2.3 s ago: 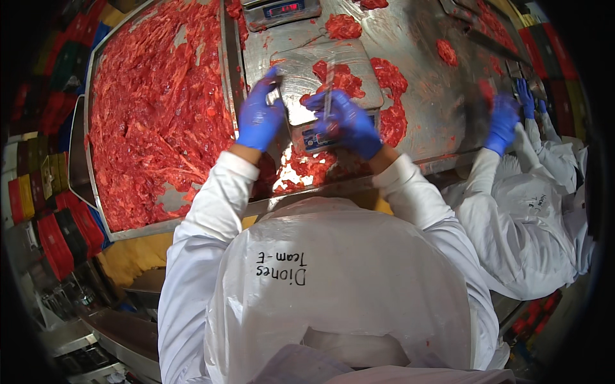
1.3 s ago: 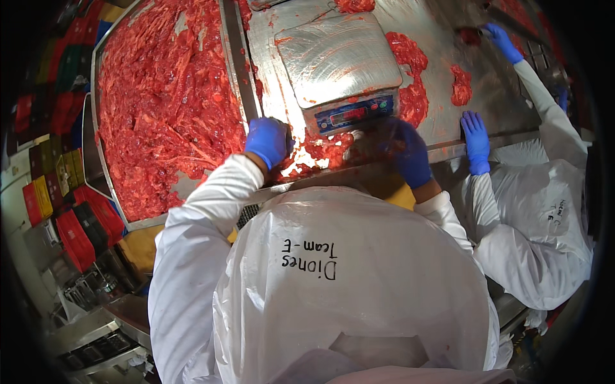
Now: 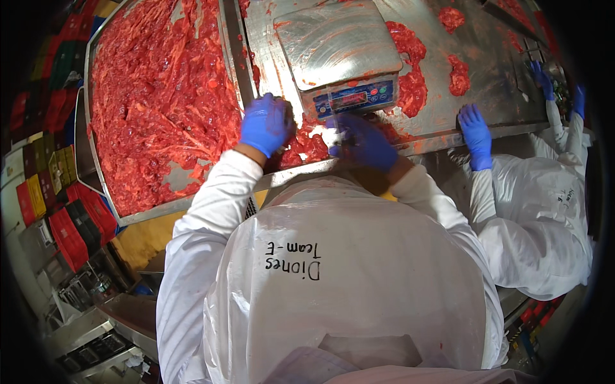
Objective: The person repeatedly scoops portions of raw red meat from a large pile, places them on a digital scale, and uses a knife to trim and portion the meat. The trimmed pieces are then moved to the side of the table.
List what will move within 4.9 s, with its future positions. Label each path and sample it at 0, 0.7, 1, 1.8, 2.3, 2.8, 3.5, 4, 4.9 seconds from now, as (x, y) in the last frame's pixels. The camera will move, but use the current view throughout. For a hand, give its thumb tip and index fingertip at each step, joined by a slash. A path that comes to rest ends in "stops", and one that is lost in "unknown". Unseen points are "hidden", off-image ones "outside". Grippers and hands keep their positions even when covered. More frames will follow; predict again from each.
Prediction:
metal scissors: (336, 142) (305, 157) (324, 119) (386, 30) (389, 11) (377, 88) (393, 91) (301, 86) (337, 55)
raw red meat portion: (306, 147) (309, 158) (310, 137) (280, 54) stops
left hand: (289, 119)/(281, 110) (308, 170)/(301, 154) (296, 151)/(307, 139) (245, 112)/(231, 98) (244, 150)/(241, 130) (219, 140)/(220, 131) (228, 140)/(224, 137) (256, 79)/(251, 77) (265, 103)/(235, 61)
right hand: (332, 154)/(333, 120) (307, 172)/(308, 155) (328, 147)/(327, 137) (377, 35)/(390, 31) (370, 21)/(372, 20) (369, 103)/(368, 97) (381, 104)/(379, 99) (297, 109)/(302, 106) (325, 73)/(321, 66)

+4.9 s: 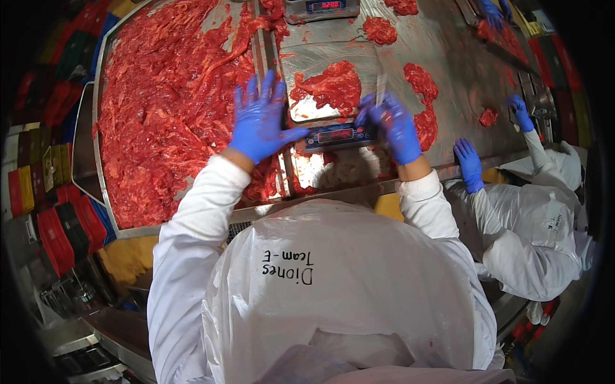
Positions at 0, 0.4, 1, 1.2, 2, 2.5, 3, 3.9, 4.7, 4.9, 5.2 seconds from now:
metal scissors: (380, 94) (433, 93) (486, 98) (401, 132) (373, 155) (367, 117) (405, 141) (326, 128) (330, 129) (322, 121) (319, 117)
raw red meat portion: (332, 86) (409, 113) (460, 86) stops
raw red meat portion: hidden hidden (259, 163) (267, 151) (343, 91) stops
left hand: (303, 129)/(279, 83) (400, 145)/(406, 112) (252, 168)/(254, 149) (255, 152)/(257, 139) (289, 166)/(287, 154) (285, 100)/(286, 83) (254, 152)/(258, 145) (299, 109)/(293, 102) (295, 121)/(289, 114) (301, 132)/(297, 126) (307, 114)/(298, 109)
right hand: (369, 110)/(363, 102) (427, 104)/(404, 96) (477, 99)/(476, 91) (386, 141)/(387, 138) (367, 168)/(373, 155) (371, 145)/(377, 133) (393, 152)/(392, 143) (329, 145)/(330, 146) (336, 151)/(330, 159) (324, 133)/(321, 142) (318, 126)/(313, 134)

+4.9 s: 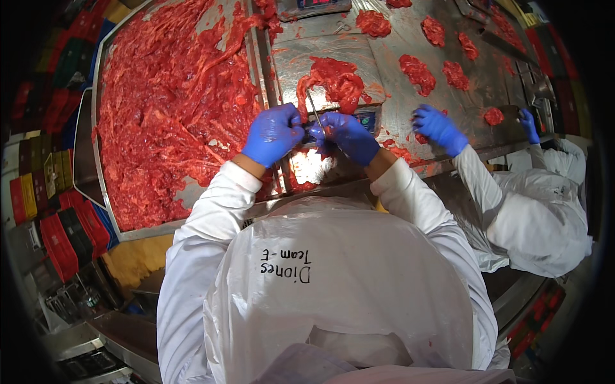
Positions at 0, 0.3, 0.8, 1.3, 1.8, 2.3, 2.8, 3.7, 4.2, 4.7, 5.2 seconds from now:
metal scissors: (316, 115) (312, 111) (311, 115) (311, 109) (399, 116) (397, 49) (398, 81) (396, 128) (370, 151) (342, 107) (323, 119)
raw red meat portion: (335, 82) (335, 82) (335, 82) (335, 82) (335, 82) (335, 82) (370, 91) (403, 96) stops
raw red meat portion: hidden hidden hidden hidden hidden hidden hidden (261, 156) (299, 63) (329, 72) (323, 78)
left hand: (295, 127)/(291, 122) (301, 109)/(291, 105) (288, 121)/(282, 114) (274, 153)/(272, 145) (220, 109)/(206, 87) (282, 94)/(270, 56) (370, 127)/(371, 91) (252, 160)/(253, 145) (307, 76)/(309, 53) (315, 103)/(313, 90) (303, 119)/(298, 113)
right hand: (318, 127)/(316, 136) (312, 120)/(308, 129) (306, 125)/(304, 132) (304, 123)/(302, 129) (380, 143)/(381, 127) (374, 63)/(375, 55) (356, 102)/(377, 75) (378, 140)/(401, 119) (353, 164)/(372, 133) (332, 136)/(333, 127) (331, 132)/(324, 142)

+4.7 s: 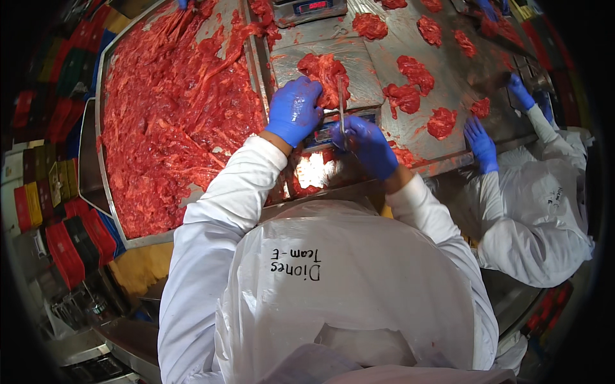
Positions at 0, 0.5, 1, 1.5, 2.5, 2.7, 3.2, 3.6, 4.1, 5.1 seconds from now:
metal scissors: (342, 110) (324, 123) (314, 123) (313, 125) (324, 134) (355, 116) (324, 122) (313, 109) (305, 92) (373, 74)
left hand: (316, 108)/(314, 95) (304, 124)/(299, 117) (296, 135)/(294, 133) (276, 148)/(273, 146) (291, 87)/(291, 78) (300, 117)/(300, 110) (295, 121)/(293, 115) (296, 125)/(295, 118) (298, 126)/(293, 119) (297, 96)/(296, 78)
right hand: (334, 140)/(334, 131) (332, 136)/(326, 146) (318, 135)/(314, 140) (316, 132)/(314, 140) (339, 151)/(333, 147) (359, 138)/(353, 136) (335, 122)/(331, 139) (311, 126)/(322, 132) (302, 107)/(314, 111) (357, 79)/(361, 72)

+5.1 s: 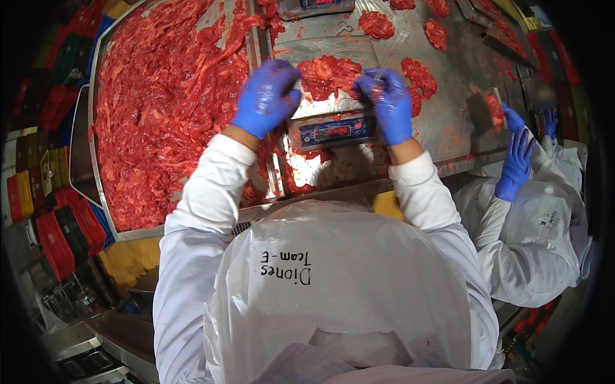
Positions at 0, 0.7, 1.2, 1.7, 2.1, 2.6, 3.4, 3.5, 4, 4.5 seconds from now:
metal scissors: (378, 77) (456, 116) (349, 162) (351, 156) (348, 156) (350, 153) (310, 143) (315, 124) (335, 162) (333, 158)
raw red meat portion: (329, 77) (439, 135) (441, 137) (441, 137) hidden hidden hidden hidden hidden hidden
raw red meat portion: hidden hidden hidden hidden (267, 191) (321, 45) (334, 88) stops
left hand: (298, 94)/(298, 75) (268, 54)/(265, 41) (271, 187)/(260, 180) (255, 90)/(247, 87) (274, 205)/(270, 193) (333, 85)/(343, 66) (257, 109)/(256, 105) (258, 114)/(257, 108) (273, 158)/(268, 149) (284, 143)/(286, 136)
right hand: (361, 81)/(365, 73) (445, 117)/(443, 114) (346, 178)/(356, 163) (345, 178)/(358, 166) (341, 177)/(353, 162) (343, 176)/(353, 163) (317, 161)/(316, 157) (316, 142)/(319, 143) (353, 187)/(353, 172) (336, 172)/(336, 161)

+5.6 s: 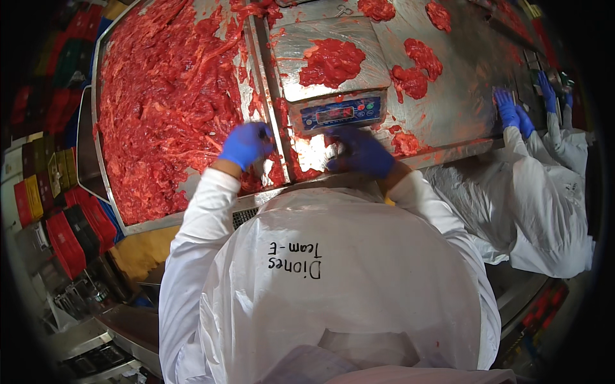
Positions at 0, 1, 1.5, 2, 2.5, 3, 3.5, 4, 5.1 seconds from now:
metal scissors: (334, 142) (407, 97) (402, 41) (422, 84) (435, 126) (356, 146) (356, 144) (356, 149) (323, 106)
raw red meat portion: (332, 62) (332, 62) (332, 62) (407, 120) (440, 110) (440, 110) (440, 110) (440, 110) hidden
raw red meat portion: hidden hidden hidden hidden hidden (263, 155) (258, 130) (280, 98) (322, 70)
left hand: (270, 144)/(266, 139) (242, 81)/(232, 51) (301, 97)/(280, 49) (403, 142)/(421, 110) (195, 86)/(181, 74) (265, 172)/(258, 161) (260, 129)/(259, 117) (282, 101)/(286, 87) (287, 102)/(284, 103)
right hand: (332, 160)/(329, 140) (392, 120)/(392, 105) (377, 48)/(386, 39) (424, 108)/(410, 97) (415, 128)/(428, 111) (348, 162)/(353, 134) (349, 161)/(354, 134) (348, 161)/(354, 133) (325, 117)/(321, 121)

